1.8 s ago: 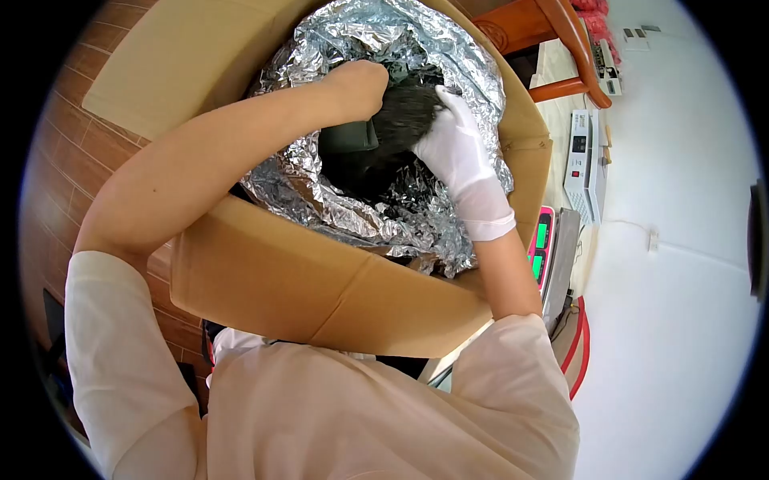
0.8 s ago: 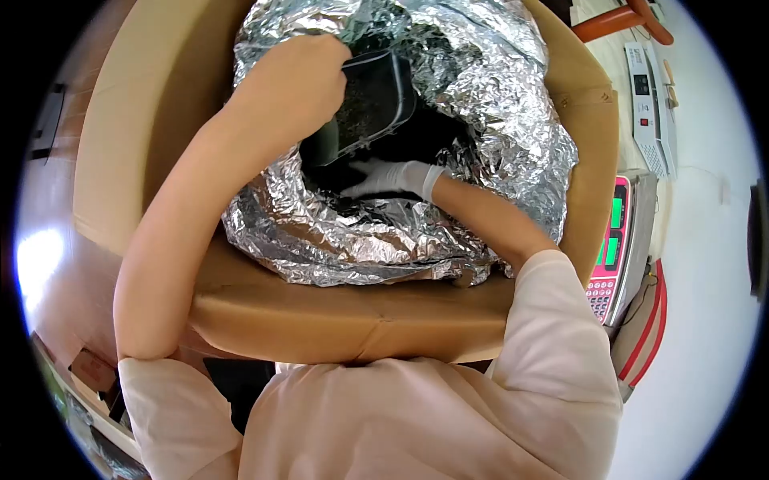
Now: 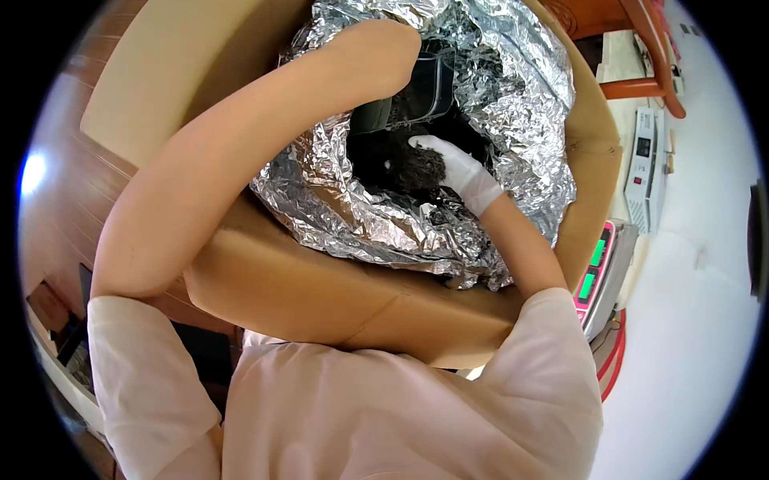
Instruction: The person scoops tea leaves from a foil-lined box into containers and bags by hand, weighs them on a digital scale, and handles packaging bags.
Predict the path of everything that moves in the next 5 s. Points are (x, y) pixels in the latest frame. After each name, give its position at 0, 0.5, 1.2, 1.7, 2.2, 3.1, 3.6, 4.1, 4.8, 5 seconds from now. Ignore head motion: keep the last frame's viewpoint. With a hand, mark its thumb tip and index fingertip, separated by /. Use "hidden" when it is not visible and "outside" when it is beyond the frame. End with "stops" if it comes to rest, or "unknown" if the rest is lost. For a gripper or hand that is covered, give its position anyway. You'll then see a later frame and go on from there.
green stand-up tea pouch: (406, 96) (409, 106) (409, 111) (441, 112) (440, 121) (451, 138) (455, 125) (475, 125) (443, 118) (544, 141)
handful of dark tea leaves: (418, 168) (486, 157) hidden hidden hidden hidden hidden hidden hidden hidden
left hand: (392, 61)/(389, 60) (396, 80)/(397, 78) (411, 76)/(409, 81) (438, 67)/(437, 77) (436, 82)/(447, 76) (451, 103)/(463, 93) (451, 102)/(457, 79) (476, 81)/(481, 58) (467, 68)/(479, 38) (521, 38)/(515, 13)
right hand: (416, 143)/(396, 143) (511, 132)/(467, 107) (487, 106)/(489, 75) (540, 130)/(531, 107) (533, 130)/(519, 114) (569, 142)/(552, 106) (563, 143)/(548, 113) (495, 158)/(498, 162) (484, 146)/(488, 146) (612, 187)/(606, 177)

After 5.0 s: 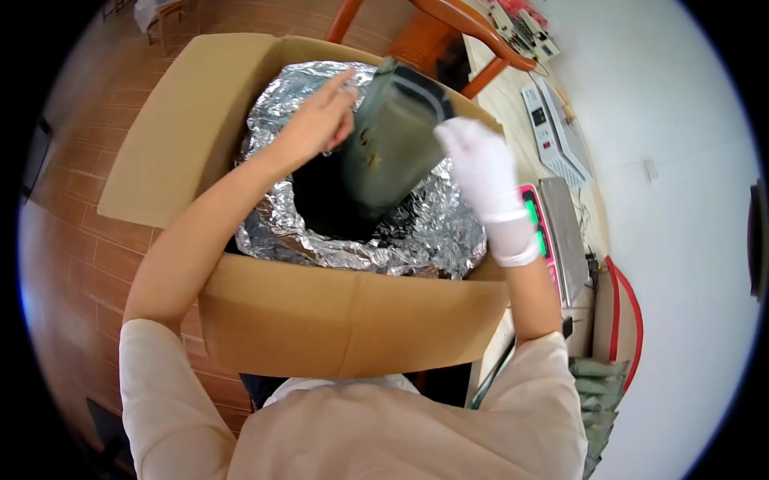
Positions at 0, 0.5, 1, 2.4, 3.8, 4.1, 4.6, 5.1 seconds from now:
green stand-up tea pouch: (394, 138) (622, 180) (616, 243) (615, 244) (327, 167) stops
left hand: (355, 93)/(356, 79) (352, 124)/(359, 108) (345, 131)/(353, 120) (346, 133)/(355, 127) (306, 137)/(304, 139) (302, 125)/(301, 124) (302, 126)/(304, 121) (299, 138)/(299, 140)
right hand: (446, 136)/(445, 135) (682, 190)/(677, 186) (657, 241)/(654, 240) (656, 233)/(656, 233) (385, 152)/(381, 151) (342, 218)/(345, 197) (314, 248)/(306, 233) (363, 186)/(351, 180)

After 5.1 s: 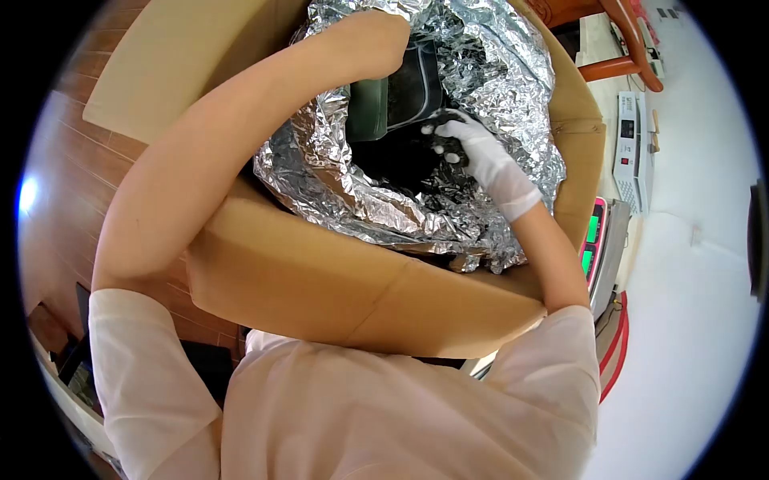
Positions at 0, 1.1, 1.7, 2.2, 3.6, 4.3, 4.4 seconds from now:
green stand-up tea pouch: (394, 91) (403, 81) (443, 78) (659, 158) (645, 301) stops
left hand: (378, 45)/(376, 47) (394, 37)/(395, 43) (462, 20)/(456, 37) (454, 23)/(452, 14) (432, 53)/(439, 47) (433, 35)/(429, 33) (433, 22)/(429, 18)
right hand: (439, 130)/(425, 116) (494, 65)/(485, 56) (492, 98)/(503, 116) (731, 239)/(722, 227) (694, 338)/(690, 340) (631, 204)/(626, 188) (537, 152)/(526, 135)

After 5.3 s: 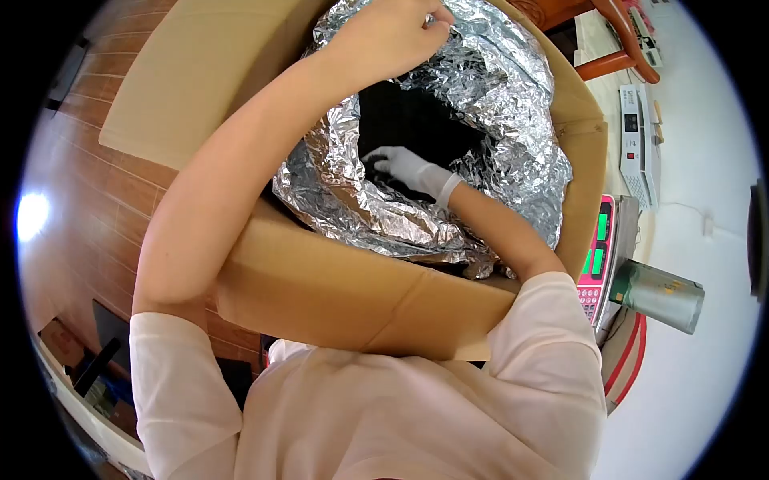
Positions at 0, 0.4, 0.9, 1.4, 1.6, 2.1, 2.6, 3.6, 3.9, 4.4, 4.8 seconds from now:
green stand-up tea pouch: (656, 295) (656, 295) (656, 295) (656, 295) (656, 295) (656, 295) (656, 295) (656, 295) (657, 292) (685, 285) (530, 108)
small handful of dark tea leaves: hidden (381, 138) (408, 138) hidden hidden hidden hidden hidden hidden hidden hidden
left hand: (450, 28)/(444, 26) (442, 20)/(439, 21) (440, 33)/(439, 32) (430, 44)/(413, 48) (410, 48)/(415, 50) (399, 50)/(403, 53) (410, 50)/(414, 54) (418, 48)/(424, 52) (420, 53)/(427, 56) (445, 57)/(448, 56) (534, 82)/(531, 38)
right hand: (375, 166)/(365, 160) (382, 126)/(365, 130) (404, 138)/(395, 141) (603, 152)/(602, 187) (716, 234)/(707, 252) (713, 288)/(703, 295) (723, 284)/(714, 282) (706, 297)/(715, 295) (695, 325)/(693, 339) (724, 319)/(723, 309) (676, 189)/(665, 161)

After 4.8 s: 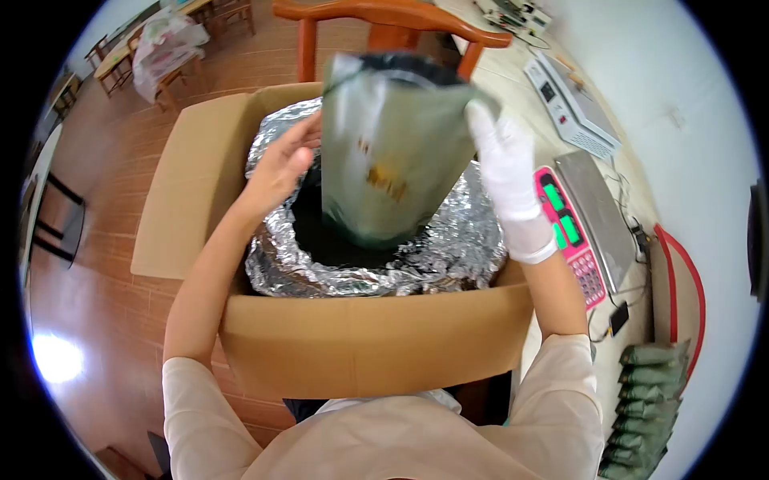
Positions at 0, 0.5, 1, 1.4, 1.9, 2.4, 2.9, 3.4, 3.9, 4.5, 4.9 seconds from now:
green stand-up tea pouch: (394, 150) (370, 180) (378, 225) (375, 230) (383, 235) (380, 231) (378, 230) (376, 235) (375, 229) (383, 220) (379, 200)
left hand: (310, 150)/(327, 116) (317, 149)/(319, 146) (382, 210)/(388, 170) (377, 212)/(359, 204) (381, 225)/(365, 217) (376, 211)/(365, 202) (376, 212)/(363, 202) (380, 211)/(368, 203) (375, 212)/(369, 193) (387, 202)/(387, 151) (366, 177)/(365, 164)
right hand: (475, 111)/(467, 102) (425, 175)/(423, 162) (399, 196)/(398, 189) (401, 206)/(404, 196) (395, 220)/(403, 216) (393, 205)/(395, 197) (405, 209)/(412, 200) (406, 213)/(419, 207) (416, 211)/(432, 211) (418, 204)/(422, 199) (436, 186)/(434, 178)

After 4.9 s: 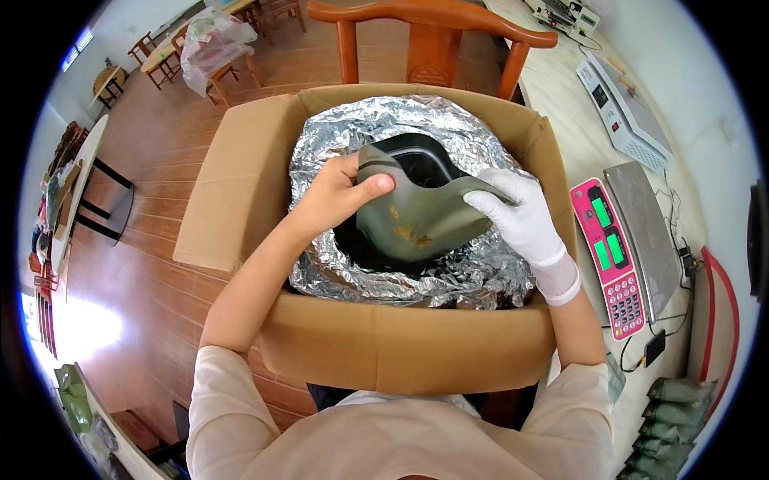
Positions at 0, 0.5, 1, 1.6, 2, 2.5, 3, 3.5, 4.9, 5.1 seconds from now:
green stand-up tea pouch: (418, 206) (421, 209) (424, 217) (418, 236) (421, 235) (428, 238) (423, 241) (425, 243) (414, 215) (411, 218)
left hand: (394, 187)/(397, 173) (394, 186)/(391, 176) (402, 195)/(402, 167) (405, 211)/(397, 205) (405, 212)/(396, 205) (419, 217)/(412, 201) (417, 216)/(415, 210) (418, 220)/(417, 213) (399, 189)/(397, 183) (403, 194)/(403, 189)
right hand: (467, 199)/(467, 191) (470, 197)/(473, 189) (462, 202)/(466, 194) (435, 221)/(433, 207) (441, 219)/(444, 211) (447, 218)/(458, 216) (437, 222)/(448, 222) (436, 225)/(459, 228) (454, 204)/(463, 204) (444, 203)/(453, 199)

